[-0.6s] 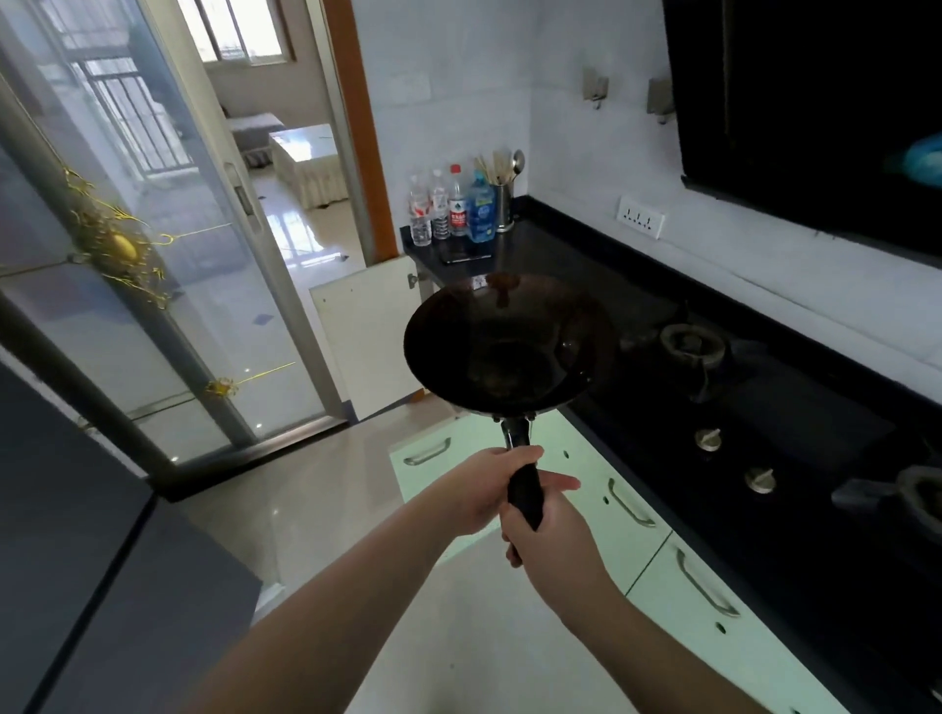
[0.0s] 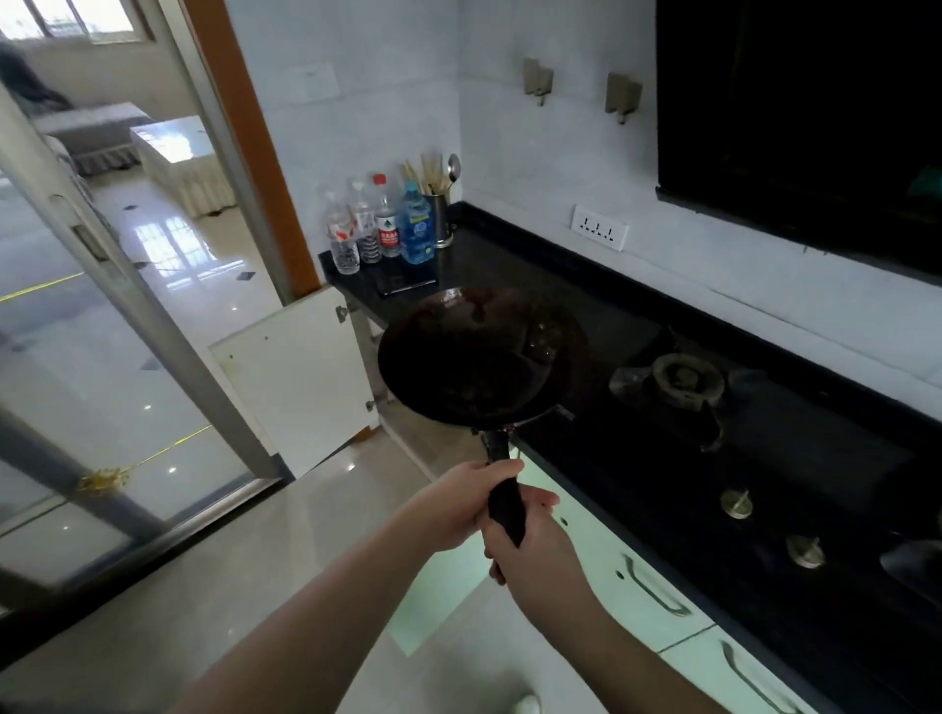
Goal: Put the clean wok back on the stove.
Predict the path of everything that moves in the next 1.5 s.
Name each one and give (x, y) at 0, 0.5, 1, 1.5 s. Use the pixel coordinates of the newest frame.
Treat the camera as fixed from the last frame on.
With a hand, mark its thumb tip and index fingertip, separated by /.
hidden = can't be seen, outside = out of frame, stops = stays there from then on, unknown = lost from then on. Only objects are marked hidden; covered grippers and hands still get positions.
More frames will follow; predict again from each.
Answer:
dark wok with black handle: (483, 361) (502, 300) (504, 281) (528, 282)
left hand: (526, 466)/(533, 491) (518, 377)/(524, 408) (491, 335)/(493, 365) (501, 330)/(501, 365)
right hand: (489, 513)/(488, 504) (482, 403)/(486, 401) (456, 350)/(456, 354) (466, 341)/(466, 351)

